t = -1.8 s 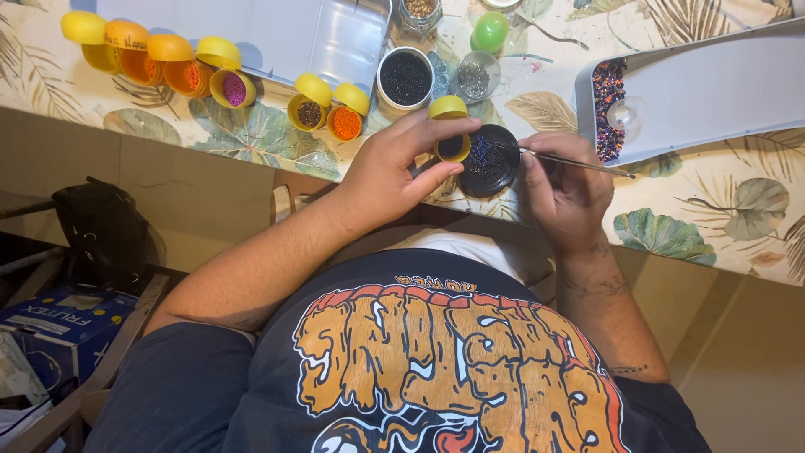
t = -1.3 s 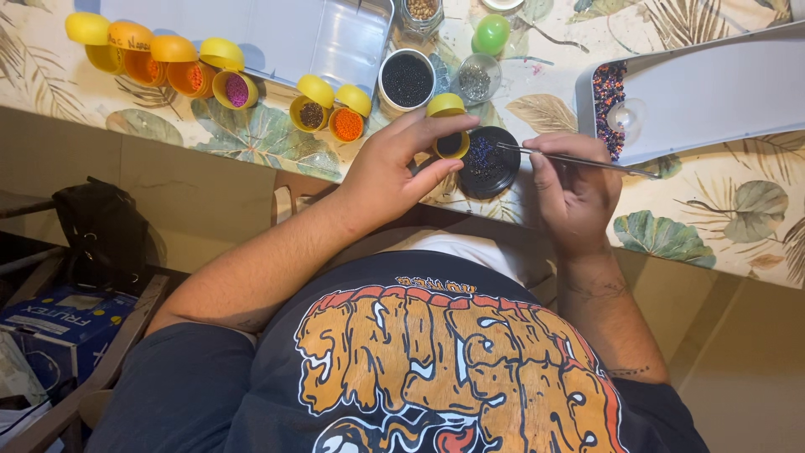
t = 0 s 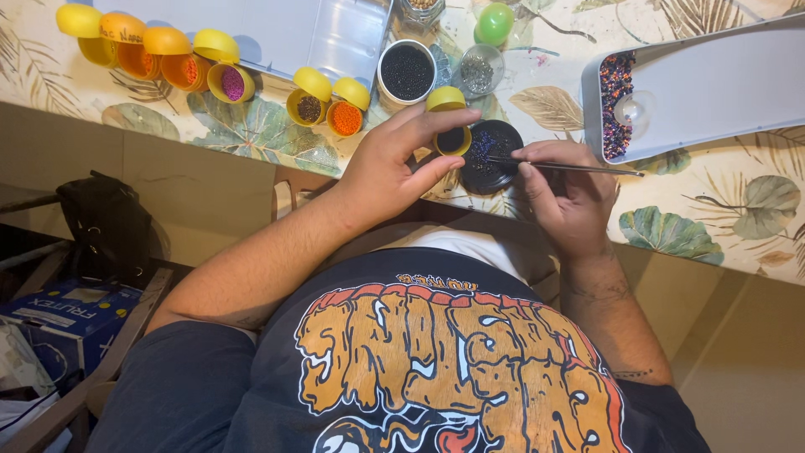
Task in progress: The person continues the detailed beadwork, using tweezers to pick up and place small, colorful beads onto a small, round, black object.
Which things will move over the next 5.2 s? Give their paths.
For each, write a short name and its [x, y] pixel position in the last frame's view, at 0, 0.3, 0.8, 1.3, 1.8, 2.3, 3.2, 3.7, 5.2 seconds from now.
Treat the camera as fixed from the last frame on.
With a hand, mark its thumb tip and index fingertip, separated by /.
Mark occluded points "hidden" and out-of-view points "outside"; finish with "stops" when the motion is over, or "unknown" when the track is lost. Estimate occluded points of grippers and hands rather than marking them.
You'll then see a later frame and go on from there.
metal tweezers: [563, 166] [569, 166] [567, 167] [581, 171] [562, 178] [563, 170] [559, 174] [564, 173] [557, 169]
right hand: [521, 162]/[530, 160] [525, 159]/[532, 159] [505, 155]/[521, 147] [536, 160]/[543, 165] [520, 170]/[528, 170] [520, 165]/[527, 165] stops

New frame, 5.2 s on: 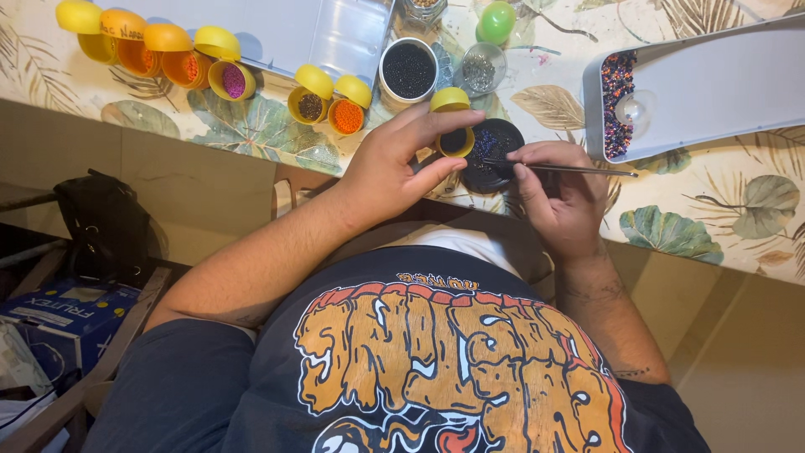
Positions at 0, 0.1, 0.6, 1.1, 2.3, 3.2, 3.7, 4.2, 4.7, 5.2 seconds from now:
metal tweezers: [558, 167] [559, 167] [561, 168] [587, 160] [561, 178] [557, 174] [570, 171] [567, 172] [565, 173] [535, 156]
right hand: [518, 162]/[525, 160] [517, 162]/[525, 160] [520, 160]/[526, 160] [529, 151]/[540, 150] [519, 171]/[526, 171] [513, 170]/[522, 168] [521, 167]/[531, 166] [507, 159]/[522, 153] [546, 162]/[531, 135] [483, 188]/[516, 151]

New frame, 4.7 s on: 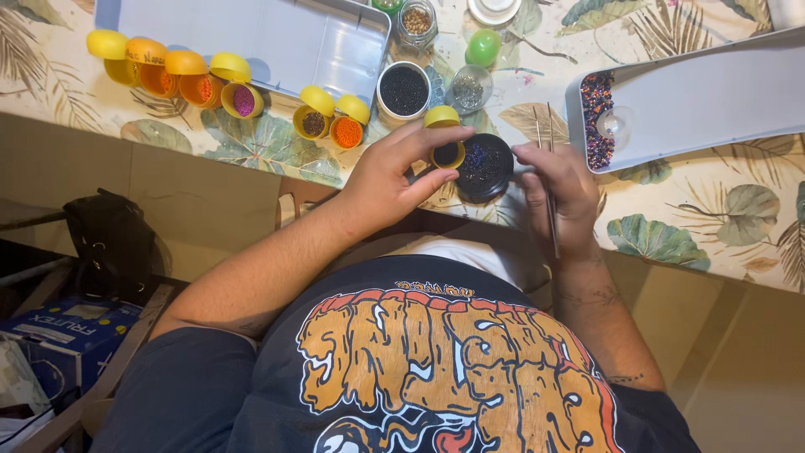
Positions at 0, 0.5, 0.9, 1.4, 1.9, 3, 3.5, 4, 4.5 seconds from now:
metal tweezers: [550, 182] [523, 168] [528, 170] [531, 168] [599, 184] [557, 180] [545, 176] [556, 173] [556, 178]
left hand: [463, 166]/[473, 120] [459, 172]/[470, 128] [459, 172]/[470, 128] [459, 174]/[468, 132] [454, 176]/[469, 140] [457, 170]/[467, 127] [462, 170]/[473, 125] stops
right hand: [531, 172]/[517, 148] [475, 199]/[504, 163] [478, 195]/[511, 166] [474, 208]/[512, 157] [572, 160]/[585, 136] [512, 176]/[522, 175] [505, 174]/[515, 173] [512, 172]/[521, 170] [494, 170]/[507, 165]

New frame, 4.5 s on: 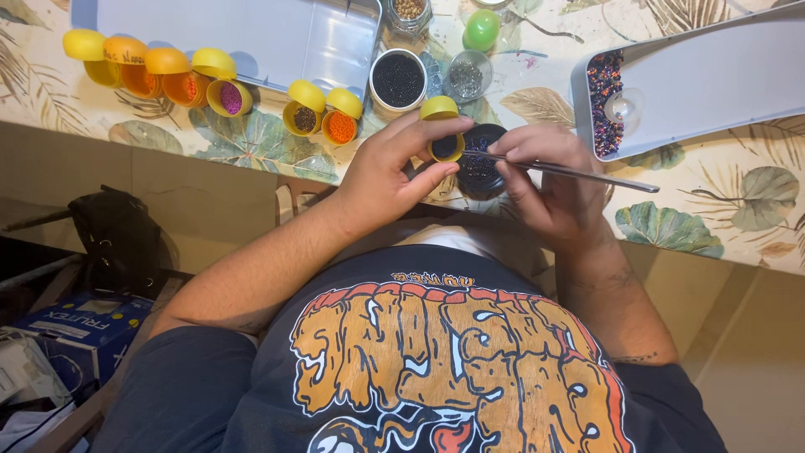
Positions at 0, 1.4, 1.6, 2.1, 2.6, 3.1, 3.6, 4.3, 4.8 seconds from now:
metal tweezers: [560, 170] [541, 159] [541, 159] [557, 174] [539, 163] [537, 158] [572, 167] [566, 161] [555, 158]
right hand: [494, 163]/[508, 157] [495, 149]/[503, 144] [495, 147]/[503, 144] [494, 164]/[512, 157] [491, 152]/[501, 152] [488, 150]/[495, 146] [508, 154]/[525, 151] [523, 150]/[532, 153] [513, 145]/[521, 143]

